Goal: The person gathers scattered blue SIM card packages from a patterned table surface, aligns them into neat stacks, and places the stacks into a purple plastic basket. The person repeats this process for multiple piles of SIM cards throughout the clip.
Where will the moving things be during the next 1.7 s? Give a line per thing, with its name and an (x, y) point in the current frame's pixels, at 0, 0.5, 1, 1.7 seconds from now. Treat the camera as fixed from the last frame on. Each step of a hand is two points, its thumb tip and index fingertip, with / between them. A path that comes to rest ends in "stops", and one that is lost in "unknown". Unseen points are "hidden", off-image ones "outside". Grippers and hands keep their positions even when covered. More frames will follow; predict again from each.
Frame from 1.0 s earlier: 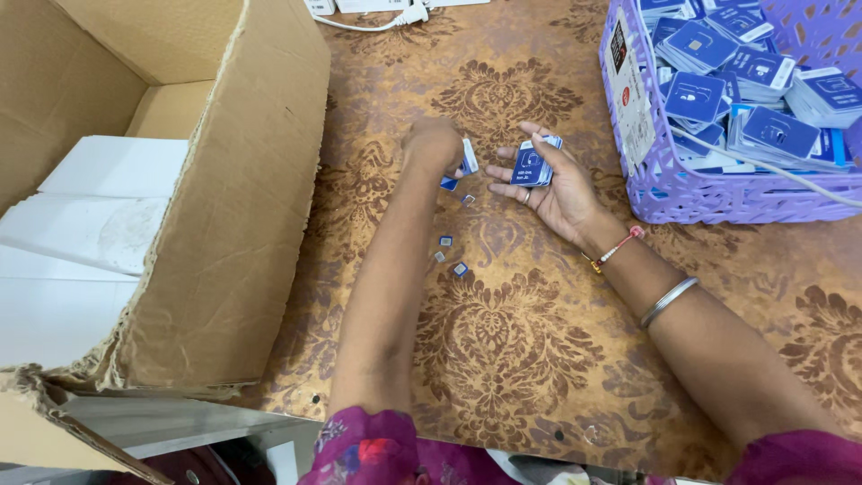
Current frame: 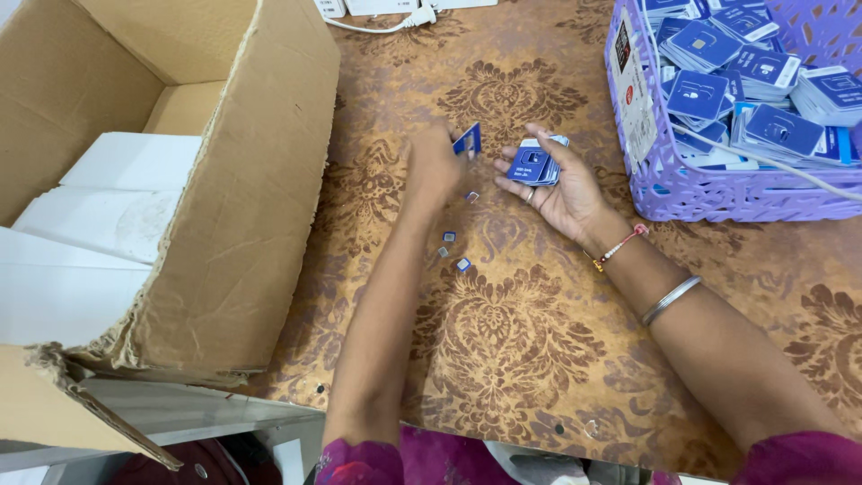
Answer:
stack of blue SIM card packages: (536, 163) (557, 158) (691, 46) (773, 48)
left hand: (471, 154)/(458, 140) (496, 198)/(495, 170) (616, 86)/(632, 30) (692, 135)/(731, 80)
right hand: (546, 136)/(529, 130) (560, 132)/(550, 123) (647, 62)/(647, 19) (756, 65)/(790, 29)

